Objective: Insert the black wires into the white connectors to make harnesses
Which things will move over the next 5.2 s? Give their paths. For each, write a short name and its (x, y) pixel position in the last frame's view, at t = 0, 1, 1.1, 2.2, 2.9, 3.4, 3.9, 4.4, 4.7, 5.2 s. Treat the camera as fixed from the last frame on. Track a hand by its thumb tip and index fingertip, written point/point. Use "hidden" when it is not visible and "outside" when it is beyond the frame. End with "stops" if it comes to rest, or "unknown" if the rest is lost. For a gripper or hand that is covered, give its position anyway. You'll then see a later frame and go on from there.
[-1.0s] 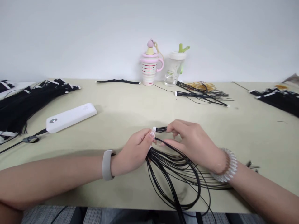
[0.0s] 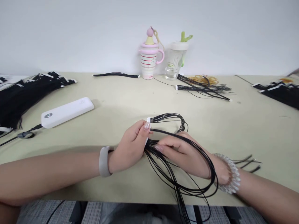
black wire harness with white connectors: (164, 157) (168, 149) (167, 149) (168, 157) (169, 161) (169, 161) (169, 159) (168, 146) (164, 156) (164, 158)
left hand: (148, 124)/(147, 136) (149, 122)/(149, 136) (149, 122)/(149, 135) (153, 128)/(150, 141) (155, 132)/(151, 144) (156, 133)/(153, 144) (156, 131)/(151, 143) unknown
right hand: (158, 148)/(173, 157) (208, 97)/(208, 82) (185, 118)/(183, 114) (168, 135)/(166, 138) (165, 137)/(162, 137) (167, 138)/(163, 138) (164, 136)/(163, 136) (181, 153)/(207, 154) (158, 148)/(167, 157) (159, 149)/(166, 155)

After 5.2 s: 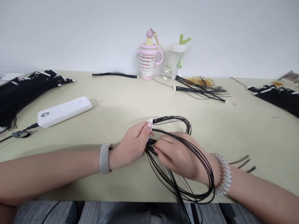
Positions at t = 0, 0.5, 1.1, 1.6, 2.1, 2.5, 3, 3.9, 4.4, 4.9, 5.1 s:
black wire harness with white connectors: (163, 157) (169, 151) (167, 151) (167, 153) (168, 156) (169, 151) (166, 147) (168, 148) (168, 150) (167, 153) (167, 153)
left hand: (152, 123)/(149, 136) (150, 122)/(148, 136) (150, 123)/(148, 137) (152, 126)/(148, 139) (155, 131)/(150, 141) (151, 123)/(149, 136) (146, 119)/(146, 132) (150, 122)/(147, 135) stops
right hand: (158, 148)/(164, 154) (201, 108)/(196, 108) (173, 125)/(176, 131) (167, 129)/(168, 135) (165, 131)/(166, 136) (171, 134)/(180, 126) (172, 149)/(190, 156) (187, 122)/(187, 125) (208, 98)/(206, 88) (167, 130)/(168, 133) (167, 129)/(167, 132)

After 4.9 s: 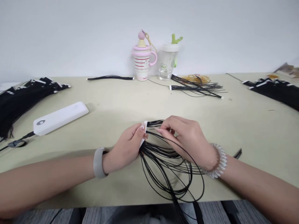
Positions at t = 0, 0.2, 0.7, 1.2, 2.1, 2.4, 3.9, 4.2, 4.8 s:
right hand: (162, 131)/(164, 133) (162, 130)/(163, 133) (161, 133)/(162, 135) (159, 135)/(163, 134) (153, 147)/(160, 157) (152, 148)/(159, 156) (164, 126)/(166, 130) (163, 126)/(166, 130) (163, 126)/(168, 132)

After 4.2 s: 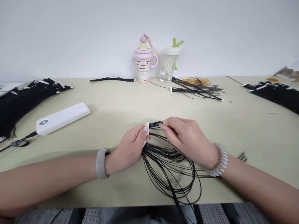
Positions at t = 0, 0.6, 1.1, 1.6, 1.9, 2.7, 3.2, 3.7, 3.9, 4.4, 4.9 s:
black wire harness with white connectors: (166, 155) (166, 155) (166, 156) (166, 157) (165, 149) (162, 156) (163, 148) (166, 150) (166, 151) (166, 153) (165, 155)
left hand: (148, 127)/(145, 140) (148, 127)/(146, 141) (148, 128)/(146, 141) (149, 129)/(146, 142) (144, 123)/(144, 136) (145, 125)/(145, 136) (144, 122)/(143, 135) (144, 124)/(144, 137) (145, 125)/(145, 137) (146, 125)/(144, 139) (147, 126)/(145, 140)
right hand: (164, 127)/(166, 132) (164, 127)/(168, 133) (161, 127)/(167, 136) (158, 132)/(161, 136) (168, 135)/(180, 123) (154, 149)/(166, 159) (171, 143)/(175, 149) (225, 84)/(226, 80) (241, 78)/(236, 71) (172, 126)/(167, 117) (162, 134)/(162, 135)

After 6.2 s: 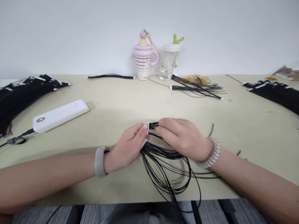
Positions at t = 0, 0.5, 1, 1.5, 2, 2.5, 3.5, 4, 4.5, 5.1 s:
black wire harness with white connectors: (164, 154) (160, 139) (159, 136) (160, 153) (161, 155) (165, 148) (165, 151) (165, 153) (166, 154) (164, 150)
left hand: (149, 126)/(145, 140) (138, 118)/(140, 129) (136, 115)/(139, 125) (143, 122)/(144, 133) (146, 124)/(145, 136) (145, 122)/(144, 135) (146, 123)/(144, 137) (148, 126)/(145, 139) (149, 128)/(147, 140) (146, 122)/(143, 135)
right hand: (159, 133)/(161, 135) (172, 131)/(191, 134) (186, 147)/(198, 161) (153, 146)/(164, 155) (152, 147)/(157, 154) (181, 142)/(183, 147) (166, 125)/(167, 130) (159, 128)/(162, 135) (159, 130)/(161, 136) (162, 133)/(172, 121)

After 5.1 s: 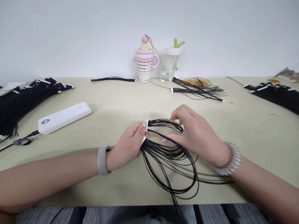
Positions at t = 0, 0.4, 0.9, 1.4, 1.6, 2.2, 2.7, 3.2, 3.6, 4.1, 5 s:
black wire harness with white connectors: (165, 152) (163, 141) (163, 152) (167, 147) (168, 149) (165, 153) (166, 155) (166, 151) (162, 153) (163, 154) (167, 150)
left hand: (147, 124)/(145, 137) (141, 119)/(143, 131) (144, 122)/(145, 134) (145, 122)/(146, 135) (144, 123)/(146, 136) (146, 124)/(145, 138) (149, 127)/(147, 140) (145, 123)/(145, 136) stops
right hand: (164, 135)/(173, 123) (177, 145)/(202, 150) (157, 147)/(163, 156) (219, 89)/(218, 83) (218, 91)/(223, 74) (165, 132)/(165, 136) (164, 133)/(163, 136) (170, 134)/(185, 132) (158, 151)/(169, 160) (156, 150)/(161, 157) (174, 146)/(179, 153)

